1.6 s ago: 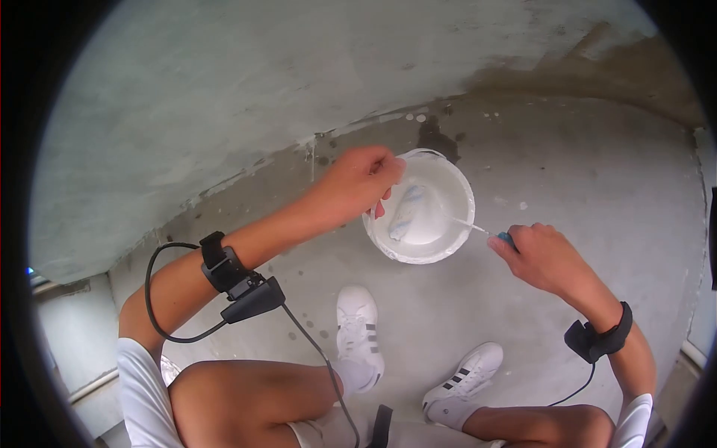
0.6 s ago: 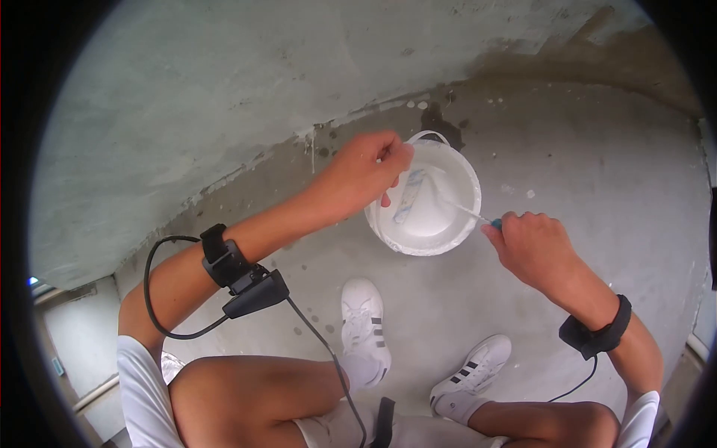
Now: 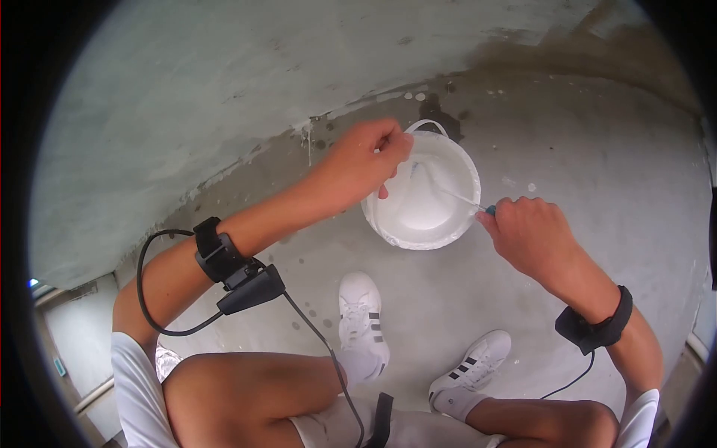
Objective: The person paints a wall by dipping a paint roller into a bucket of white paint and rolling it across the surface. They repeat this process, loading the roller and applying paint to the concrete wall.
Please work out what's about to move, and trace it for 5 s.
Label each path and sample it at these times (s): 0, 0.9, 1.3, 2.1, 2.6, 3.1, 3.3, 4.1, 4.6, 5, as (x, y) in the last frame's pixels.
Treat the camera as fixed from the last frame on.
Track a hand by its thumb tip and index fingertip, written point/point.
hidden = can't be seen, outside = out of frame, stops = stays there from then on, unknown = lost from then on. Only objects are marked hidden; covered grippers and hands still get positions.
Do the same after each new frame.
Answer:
paint roller with blue handle: (450, 194) (459, 213) (491, 216) (475, 220) (495, 232) (470, 216) (470, 215) (470, 215) (497, 170) (538, 94)
left hand: (411, 138)/(396, 162) (377, 132)/(365, 146) (371, 135)/(360, 147) (371, 137)/(358, 151) (370, 138)/(360, 149) (371, 137)/(362, 147) (371, 138)/(363, 147) (372, 133)/(360, 143) (371, 135)/(356, 148) (372, 135)/(357, 149)
right hand: (484, 219)/(512, 230) (525, 268)/(534, 265) (549, 263)/(555, 251) (555, 251)/(554, 243) (542, 266)/(545, 259) (523, 262)/(528, 257) (522, 263)/(527, 256) (523, 261)/(529, 260) (538, 242)/(534, 257) (569, 189)/(556, 210)

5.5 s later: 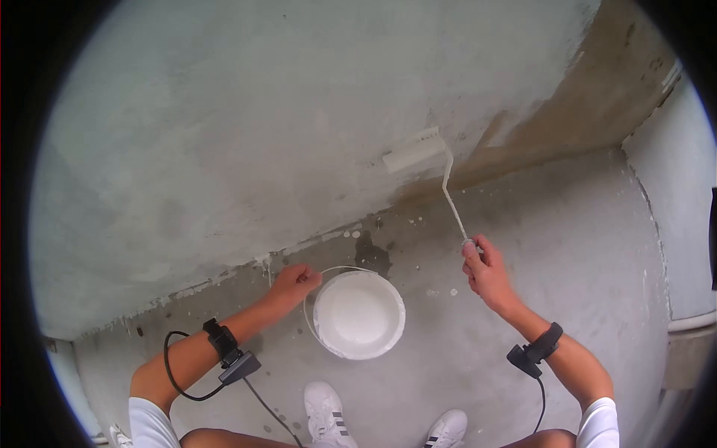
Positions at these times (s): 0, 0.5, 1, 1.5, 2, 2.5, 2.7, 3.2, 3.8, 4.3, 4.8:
paint roller with blue handle: (445, 187) (431, 214) (422, 227) (435, 210) (438, 233) (427, 228) (439, 224) (469, 224) (425, 227) (390, 236) (419, 232)
right hand: (467, 242)/(466, 255) (448, 258)/(450, 271) (435, 263)/(436, 269) (450, 258)/(452, 273) (450, 270)/(449, 278) (446, 260)/(445, 267) (456, 255)/(456, 266) (478, 256)/(477, 268) (432, 265)/(431, 271) (405, 272)/(406, 278) (433, 263)/(433, 273)

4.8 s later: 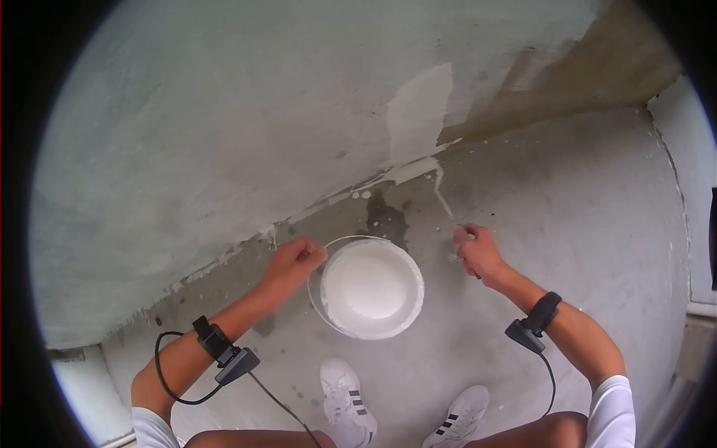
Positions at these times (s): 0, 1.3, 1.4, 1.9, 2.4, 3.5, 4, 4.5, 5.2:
paint roller with blue handle: (437, 190) (477, 174) (482, 169) (494, 166) (507, 164) (515, 160) (552, 174) (519, 124) (410, 125)
right hand: (455, 228)/(455, 238) (498, 209)/(497, 222) (501, 207)/(499, 220) (515, 205)/(511, 216) (530, 197)/(527, 209) (531, 195)/(528, 206) (553, 196)/(549, 213) (516, 167)/(500, 196) (494, 160)/(511, 152)

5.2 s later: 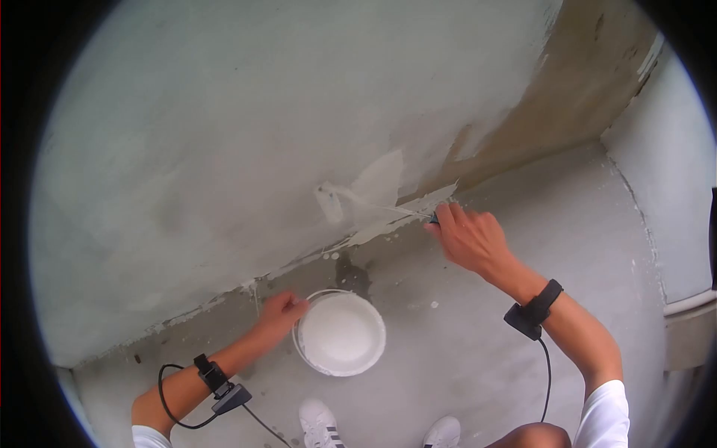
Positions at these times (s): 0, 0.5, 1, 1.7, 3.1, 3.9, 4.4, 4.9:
paint roller with blue handle: (370, 205) (494, 164) (493, 205) (382, 241) (389, 239) (488, 200) (480, 202) (404, 219)
white paint bucket: (341, 334) (343, 334) (337, 336) (336, 335) (359, 336) (383, 331) (377, 331) (374, 334)
left hand: (306, 304)/(299, 313) (307, 305)/(302, 312) (306, 307)/(304, 315) (307, 306)/(305, 315) (345, 328)/(351, 331) (375, 330)/(381, 335) (363, 324)/(369, 330) (373, 329)/(378, 333)
right hand: (435, 229)/(449, 221) (536, 192)/(544, 185) (502, 244)/(496, 264) (407, 276)/(409, 293) (399, 287)/(387, 301) (471, 219)/(462, 231) (470, 218)/(461, 231) (402, 275)/(405, 282)

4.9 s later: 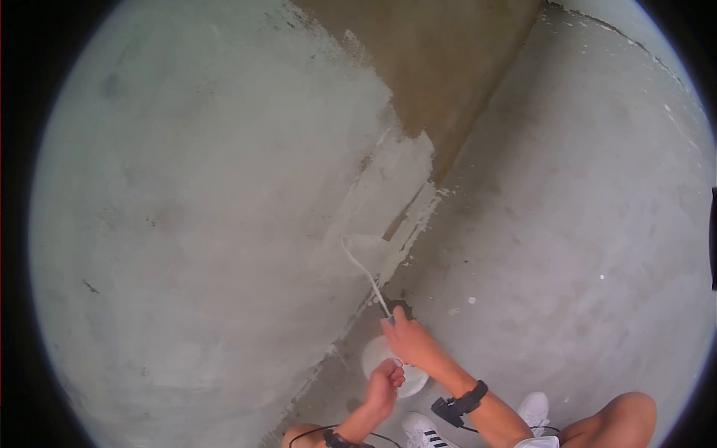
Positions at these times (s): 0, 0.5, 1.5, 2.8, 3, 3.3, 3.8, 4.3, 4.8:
paint roller with blue handle: (369, 274) (417, 147) (388, 187) (419, 213) (440, 192) (391, 279) (419, 248) (426, 234) (399, 261)
left hand: (394, 363)/(397, 366) (393, 366)/(396, 370) (395, 369)/(398, 373) (391, 372)/(385, 378) (392, 372)/(392, 375) (392, 371)/(393, 373) (390, 372)/(390, 373) (384, 375)/(386, 377) (383, 368)/(388, 373)
right hand: (387, 320)/(398, 319) (412, 205)/(423, 218) (380, 251)/(392, 259) (418, 246)/(419, 262) (430, 234)/(433, 249) (401, 308)/(404, 316) (428, 282)/(434, 292) (430, 271)/(432, 283) (419, 296)/(426, 303)

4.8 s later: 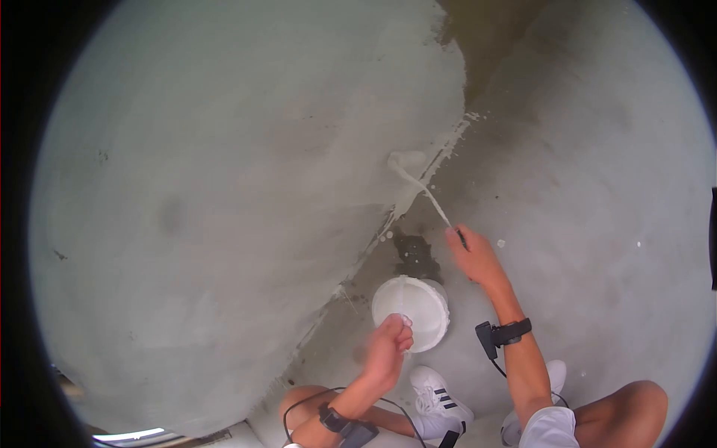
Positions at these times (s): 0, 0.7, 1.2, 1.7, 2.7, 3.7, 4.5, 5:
paint roller with blue handle: (425, 188) (413, 200) (407, 235) (378, 222) (427, 207) (430, 195) (338, 127) (417, 221)
white paint bucket: (411, 314) (410, 319) (414, 319) (416, 313) (421, 314) (423, 314) (426, 311) (419, 316)
right hand: (448, 232)/(455, 241) (442, 240)/(448, 242) (438, 261)/(445, 267) (420, 258)/(433, 264) (461, 232)/(466, 235) (468, 221)/(470, 226) (408, 180)/(419, 194) (456, 242)/(465, 240)

